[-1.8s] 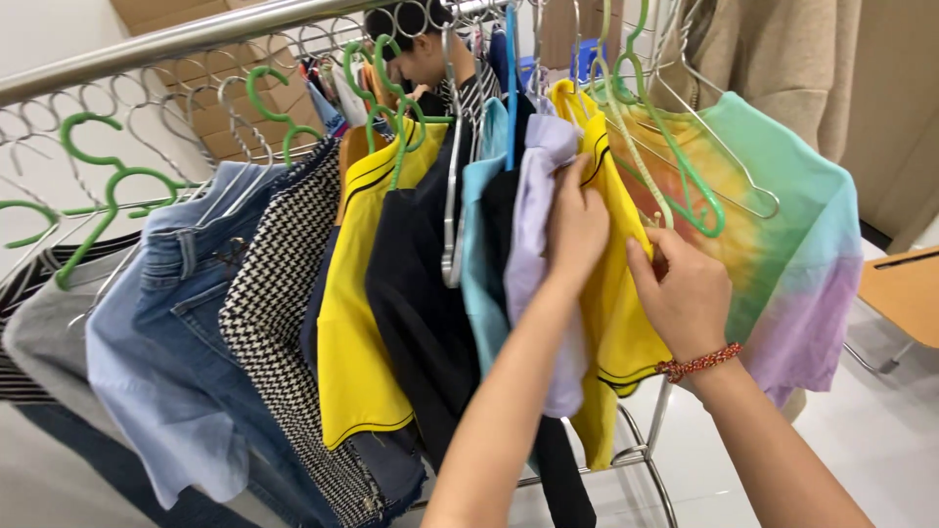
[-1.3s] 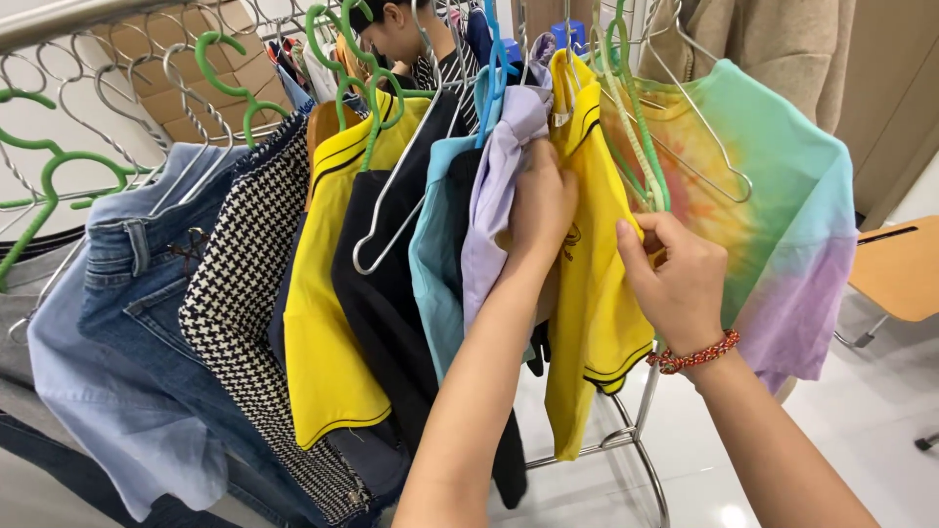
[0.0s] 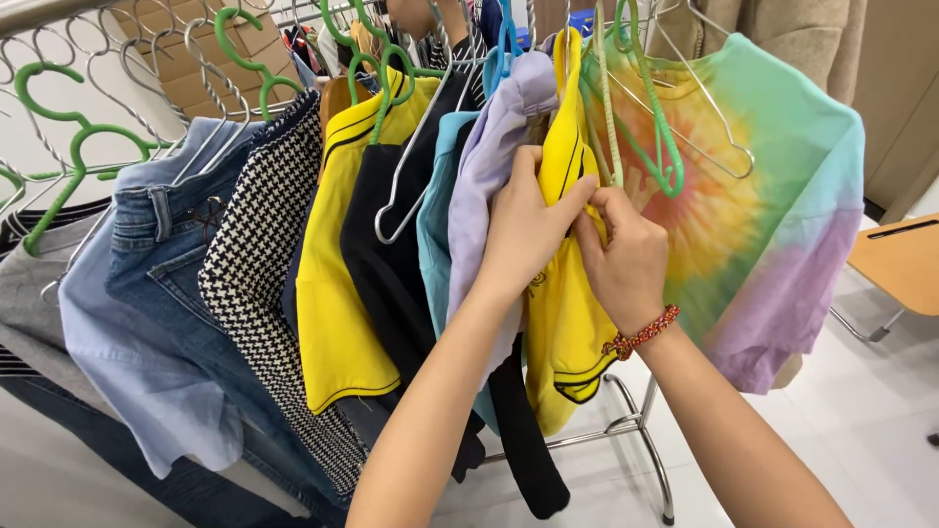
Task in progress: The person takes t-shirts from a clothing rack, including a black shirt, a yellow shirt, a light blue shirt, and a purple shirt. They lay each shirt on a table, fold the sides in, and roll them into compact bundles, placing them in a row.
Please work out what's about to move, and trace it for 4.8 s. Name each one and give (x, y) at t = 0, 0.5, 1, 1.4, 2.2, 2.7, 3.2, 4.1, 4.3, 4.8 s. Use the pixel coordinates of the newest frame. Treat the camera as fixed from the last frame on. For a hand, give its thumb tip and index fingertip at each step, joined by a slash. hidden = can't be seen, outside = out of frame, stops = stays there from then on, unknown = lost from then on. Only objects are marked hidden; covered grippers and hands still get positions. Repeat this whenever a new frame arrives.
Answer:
yellow polo shirt with black trim: (566, 264) (574, 271) (566, 276) (558, 279) (613, 282) (623, 367) (665, 370) (718, 442) (699, 495) outside
left hand: (596, 182)/(560, 163) (570, 215)/(567, 173) (562, 214)/(572, 205) (551, 218)/(555, 211) (560, 189)/(552, 158) (604, 84)/(618, 34) (632, 239)/(633, 198) (704, 391)/(699, 374) (679, 426)/(667, 414) outside
right hand: (580, 211)/(582, 208) (579, 220)/(580, 212) (567, 225)/(577, 217) (552, 220)/(562, 214) (615, 218)/(605, 214) (641, 219)/(640, 216) (690, 261)/(675, 256) (719, 381)/(691, 359) (682, 412)/(661, 410) outside

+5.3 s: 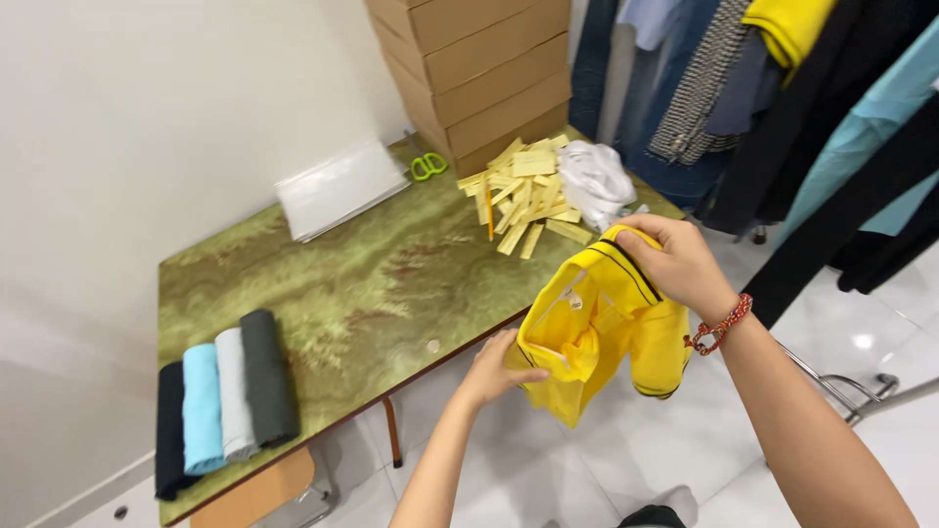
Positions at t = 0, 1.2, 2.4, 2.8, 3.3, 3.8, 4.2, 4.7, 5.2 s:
yellow polo shirt with black trim: (602, 323) (579, 362) (526, 381) (536, 400) (536, 376) (549, 354) (522, 360) (486, 359) (437, 360)
left hand: (549, 376)/(530, 338) (496, 334)/(471, 355) (530, 335)/(537, 337) (523, 337)/(540, 334) (474, 373)/(479, 355) (486, 392)/(491, 376) (426, 368)/(436, 356) (374, 378)/(380, 372) (298, 366)/(304, 363)
right hand: (621, 232)/(606, 225) (640, 264)/(622, 271) (547, 342)/(528, 330) (542, 345)/(554, 301) (537, 331)/(532, 303) (564, 314)/(555, 296) (598, 280)/(598, 253) (557, 303)/(544, 281) (469, 282)/(453, 272)

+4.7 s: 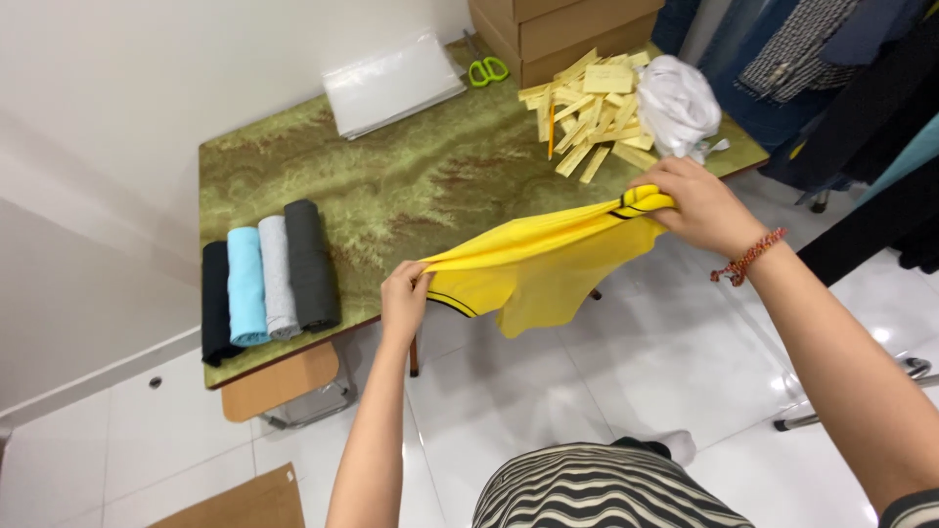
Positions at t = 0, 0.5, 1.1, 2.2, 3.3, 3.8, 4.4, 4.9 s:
yellow polo shirt with black trim: (550, 264) (501, 257) (448, 142) (459, 185) (442, 170) (457, 187) (461, 194) (466, 199)
left hand: (429, 270)/(435, 266) (354, 248)/(359, 246) (317, 145)/(321, 141) (361, 173)/(358, 182) (375, 164)/(343, 146) (426, 200)/(384, 188) (419, 218)/(411, 207) (413, 152)/(407, 156)
right hand: (640, 213)/(630, 187) (554, 175)/(536, 163) (480, 40)/(469, 40) (458, 117)/(469, 109) (377, 161)/(394, 174) (403, 165)/(409, 163) (477, 160)/(481, 168) (476, 137)/(488, 138)

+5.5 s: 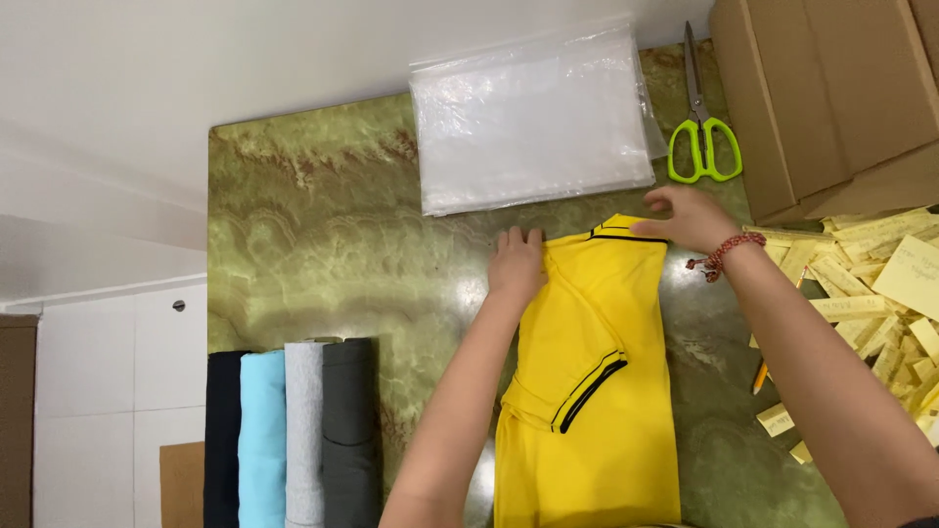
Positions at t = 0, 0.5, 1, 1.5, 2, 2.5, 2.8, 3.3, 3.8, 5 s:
yellow polo shirt with black trim: (590, 374) (588, 384) (586, 401) (586, 401) (587, 423) (594, 425) (592, 427) (594, 435) (590, 458) (595, 448)
left hand: (541, 276)/(535, 236) (531, 277)/(526, 252) (535, 290)/(526, 279) (534, 293)/(536, 276) (542, 350)/(533, 336) (615, 345)/(586, 316) (599, 354)/(576, 319) (601, 358)/(588, 328) (560, 382)/(588, 375) (519, 373)/(517, 356)
right hand: (629, 233)/(645, 202) (624, 280)/(628, 262) (632, 299)/(629, 299) (621, 307)/(626, 271) (630, 336)/(631, 333) (657, 361)/(659, 325) (656, 372)/(665, 318) (617, 376)/(618, 320) (636, 384)/(622, 363) (631, 367)/(623, 336)

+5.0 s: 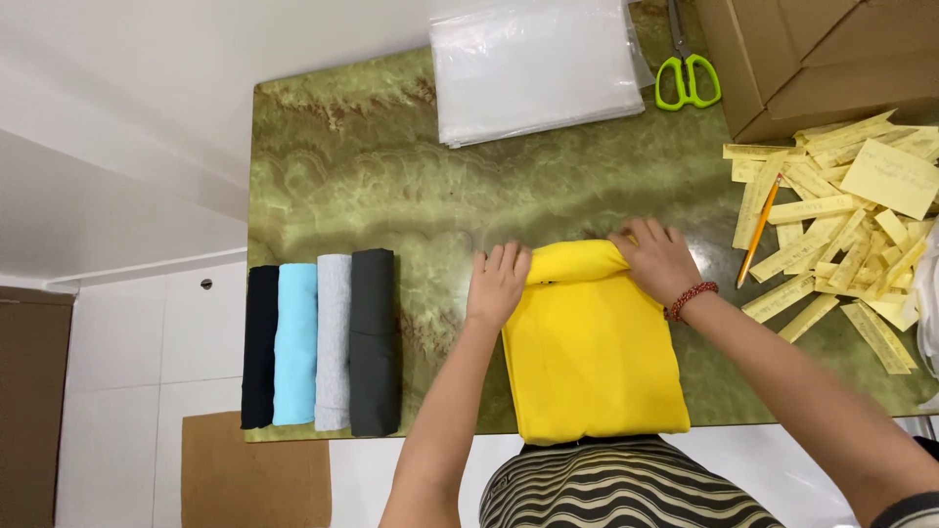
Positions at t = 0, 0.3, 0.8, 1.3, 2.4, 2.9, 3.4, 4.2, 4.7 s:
yellow polo shirt with black trim: (591, 337) (591, 339) (591, 338) (586, 336) (577, 350) (583, 357) (579, 340) stops
left hand: (522, 272)/(521, 258) (546, 306)/(528, 271) (534, 301)/(528, 259) (534, 277)/(529, 257) (536, 325)/(516, 291) (553, 333)/(543, 287) (553, 315)/(540, 262) (529, 318)/(532, 279) (544, 326)/(540, 288)
right hand: (623, 267)/(615, 240) (604, 287)/(612, 233) (614, 293)/(608, 231) (616, 276)/(605, 237) (581, 306)/(576, 268) (581, 328)/(583, 277) (586, 299)/(578, 253) (569, 306)/(562, 266) (564, 337)/(567, 283)

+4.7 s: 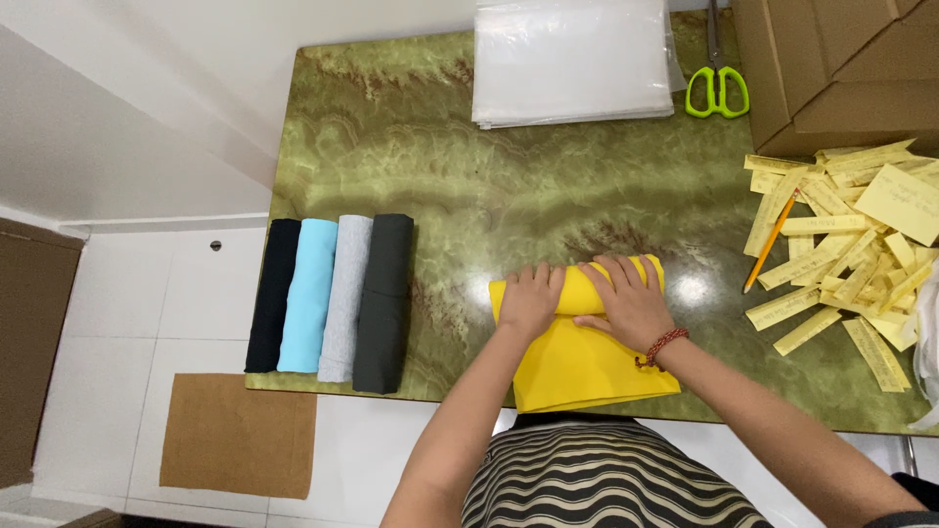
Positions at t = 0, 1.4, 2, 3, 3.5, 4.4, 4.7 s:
yellow polo shirt with black trim: (584, 323) (563, 295) (566, 317) (501, 293) (255, 270) (251, 272) (243, 270)
left hand: (554, 311)/(555, 273) (552, 327)/(543, 277) (537, 336)/(548, 302) (459, 333)/(423, 300) (230, 329)/(185, 326) (263, 332)/(214, 310) (266, 329)/(223, 304)
right hand: (574, 321)/(584, 268) (576, 313)/(563, 272) (601, 311)/(608, 267) (536, 270)/(542, 241) (268, 227)/(289, 196) (250, 232)/(277, 204) (257, 246)/(273, 206)

